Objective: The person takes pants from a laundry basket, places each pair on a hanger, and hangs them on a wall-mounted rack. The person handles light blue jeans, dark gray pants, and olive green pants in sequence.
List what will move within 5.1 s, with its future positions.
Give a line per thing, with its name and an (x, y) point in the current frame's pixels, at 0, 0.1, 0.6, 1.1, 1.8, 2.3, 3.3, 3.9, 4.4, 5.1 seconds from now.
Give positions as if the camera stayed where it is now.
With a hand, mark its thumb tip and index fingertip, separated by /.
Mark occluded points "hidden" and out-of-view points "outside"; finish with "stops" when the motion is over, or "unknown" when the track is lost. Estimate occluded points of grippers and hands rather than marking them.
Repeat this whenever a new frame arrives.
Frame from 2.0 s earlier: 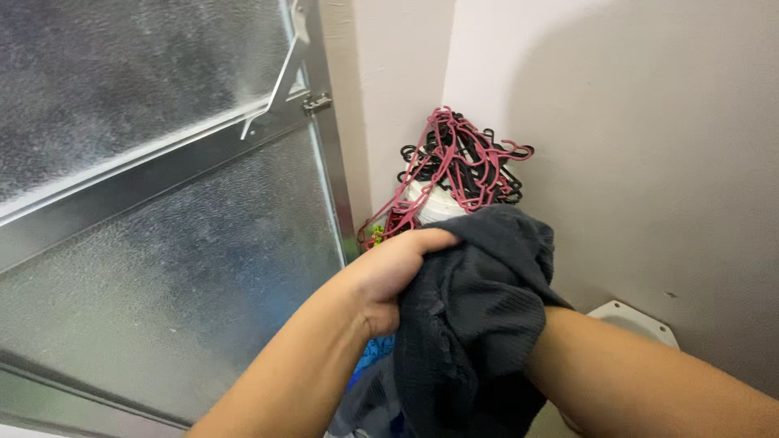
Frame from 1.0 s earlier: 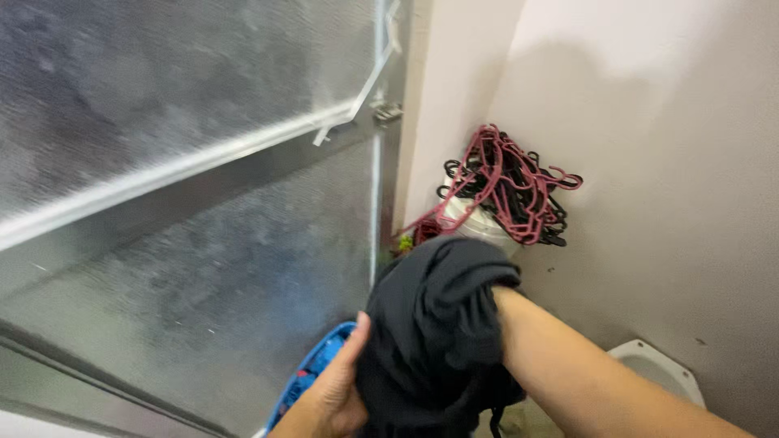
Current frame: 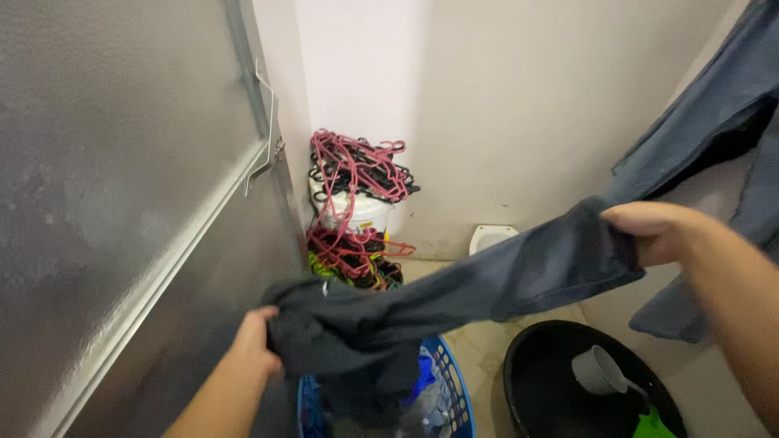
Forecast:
dark gray drawstring pants: (383, 322) (367, 307) (383, 340) (423, 309) (441, 283) (471, 270) (444, 329) (458, 341) (452, 311) (384, 267)
left hand: (279, 310)/(301, 319) (256, 302)/(274, 314) (362, 283)/(373, 263) (465, 280)/(454, 253) (448, 222)/(448, 215) (470, 206)/(468, 212) (431, 299)/(424, 298) (480, 287)/(473, 299) (427, 206)/(413, 216) (267, 165)/(314, 170)
right hand: (596, 216)/(588, 241) (623, 212)/(608, 238) (469, 273)/(457, 267) (450, 267)/(444, 250) (411, 287)/(404, 266) (433, 247)/(429, 225) (424, 324)/(423, 302) (425, 312)/(422, 292) (408, 278)/(404, 261) (447, 217)/(439, 207)

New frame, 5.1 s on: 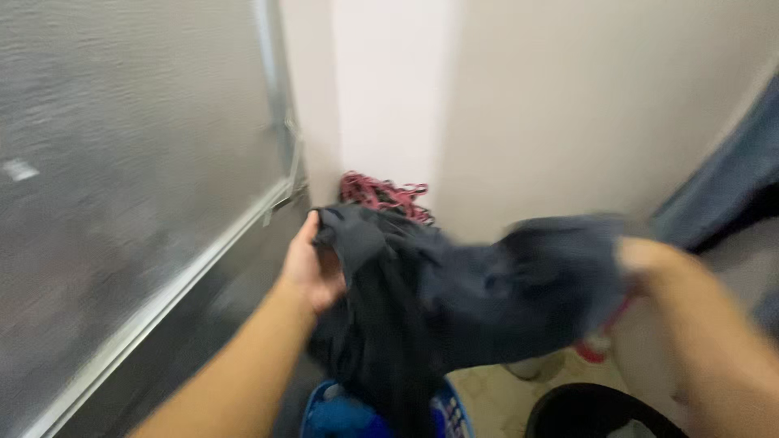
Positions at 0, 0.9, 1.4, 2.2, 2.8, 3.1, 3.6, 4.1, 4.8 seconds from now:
dark gray drawstring pants: (414, 304) (397, 308) (397, 343) (420, 277) (421, 358) (429, 358) (404, 363) (409, 368) (406, 355)
left hand: (318, 210)/(356, 215) (404, 213)/(415, 215) (408, 246)/(434, 220) (401, 185)/(403, 174) (451, 294)/(426, 303) (438, 282)/(425, 294) (440, 258)/(443, 250) (438, 231)/(452, 230) (374, 268)/(378, 268)
right hand: (473, 261)/(467, 251) (560, 266)/(545, 251) (540, 311)/(531, 282) (474, 284)/(475, 279) (444, 229)/(473, 241) (449, 199)/(475, 206) (469, 221)/(475, 237) (481, 214)/(490, 227) (524, 265)/(543, 275)

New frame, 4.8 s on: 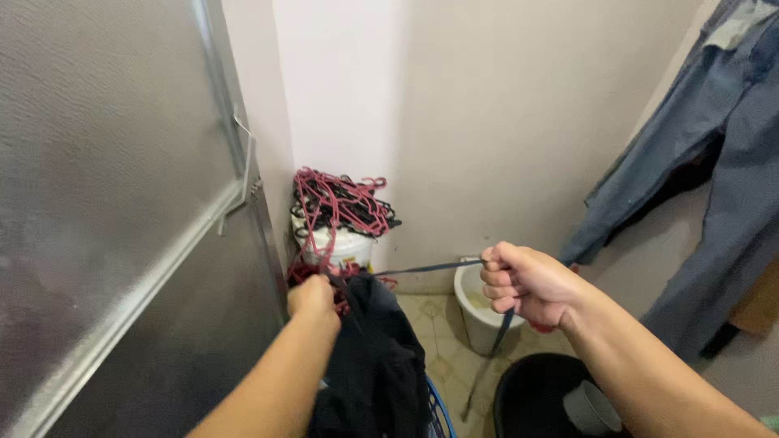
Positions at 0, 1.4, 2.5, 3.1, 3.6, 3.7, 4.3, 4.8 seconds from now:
dark gray drawstring pants: (371, 359) (401, 373) (371, 324) (374, 346) (372, 343) (377, 329) (375, 314) (376, 319)
pink plastic hanger: (316, 219) (316, 219) (316, 219) (316, 219) (316, 219) (316, 219) (337, 210) (328, 197)
left hand: (333, 267)/(337, 268) (309, 266)/(378, 283) (302, 241)/(289, 225) (330, 303)/(314, 313) (368, 330)/(358, 341) (368, 322)/(360, 331) (366, 302)/(360, 313) (369, 310)/(362, 324)
right hand: (486, 256)/(505, 265) (490, 301)/(462, 302) (483, 257)/(464, 241) (452, 283)/(437, 282) (400, 253)/(394, 258) (383, 237)/(378, 245) (347, 213)/(341, 221) (343, 214)/(339, 206)

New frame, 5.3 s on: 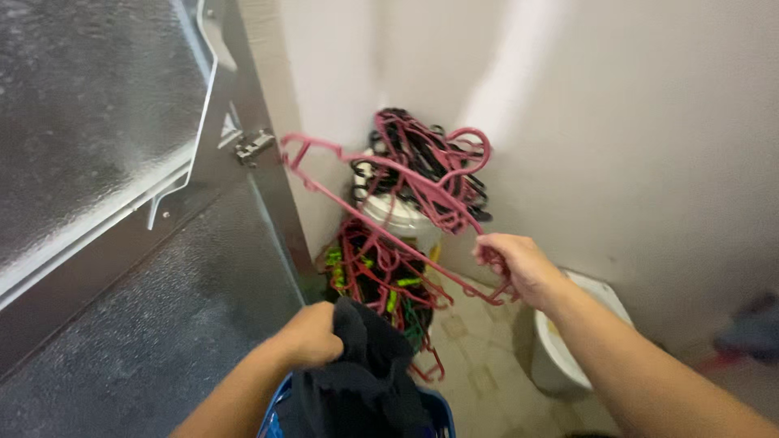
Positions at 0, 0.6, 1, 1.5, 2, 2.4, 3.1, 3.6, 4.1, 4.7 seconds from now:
dark gray drawstring pants: (355, 383) (341, 413) (328, 417) (326, 437) (359, 382) (358, 315) (416, 431) (432, 408) (485, 412) (518, 419)
pink plastic hanger: (402, 209) (524, 323) (513, 334) (437, 306) (471, 216) (471, 130) (427, 173) (544, 151) (597, 185) (771, 194)
left hand: (332, 344)/(336, 334) (332, 355)/(335, 323) (337, 380)/(343, 339) (400, 359)/(395, 331) (382, 245)/(352, 228) (331, 179)/(320, 171) (315, 217)/(307, 206) (263, 221)/(305, 247) (386, 203)/(311, 155) (409, 153)/(423, 202)
right hand: (483, 239)/(481, 254) (620, 354)/(659, 398) (614, 340)/(669, 368) (512, 334)/(554, 361) (701, 362)/(694, 357) (423, 373)/(463, 316) outside/(642, 306) outside outside outside

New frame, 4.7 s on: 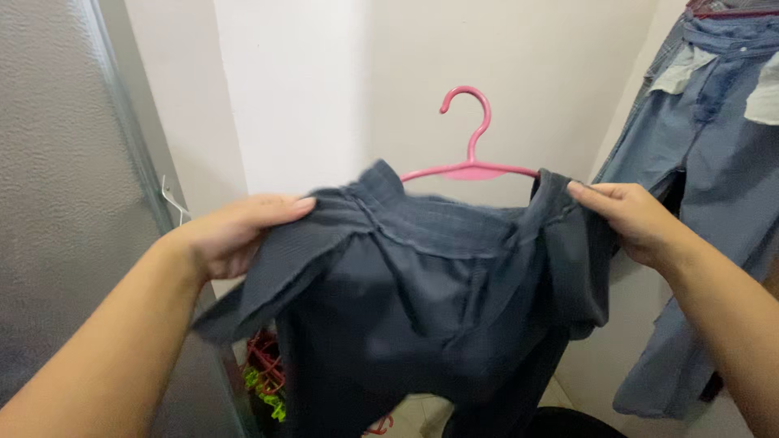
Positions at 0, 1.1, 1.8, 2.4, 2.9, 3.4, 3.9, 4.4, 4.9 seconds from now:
dark gray drawstring pants: (420, 310) (475, 305) (507, 280) (631, 230) (737, 180) (772, 172) outside outside outside
pink plastic hanger: (471, 176) (513, 147) (568, 138) (674, 76) outside outside outside outside outside
left hand: (306, 199)/(321, 223) (408, 198)/(373, 186) (451, 139)/(432, 155) (544, 118)/(518, 114) (624, 112)/(590, 104) (656, 127)/(641, 91) (688, 129)/(663, 92) (746, 51)/(710, 11) outside
right hand: (574, 186)/(561, 204) (649, 158)/(630, 171) (659, 174)/(674, 164) outside outside outside outside outside outside

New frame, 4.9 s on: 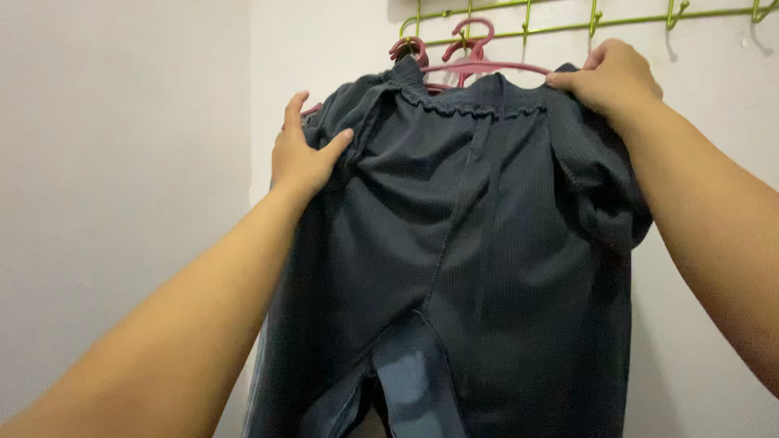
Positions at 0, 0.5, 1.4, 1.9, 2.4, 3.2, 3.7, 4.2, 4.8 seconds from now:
dark gray drawstring pants: (450, 262) (442, 251) (429, 260) (429, 260) (429, 260) hidden hidden hidden hidden
pink plastic hanger: (472, 69) (463, 45) (462, 71) hidden hidden hidden hidden hidden hidden
left hand: (347, 133)/(301, 89) (320, 122)/(299, 108) (398, 185)/(371, 132) (368, 399)/(328, 325) outside unknown
right hand: (554, 83)/(590, 76) (546, 62)/(579, 60) (479, 149)/(534, 91) (420, 372)/(447, 286) outside unknown

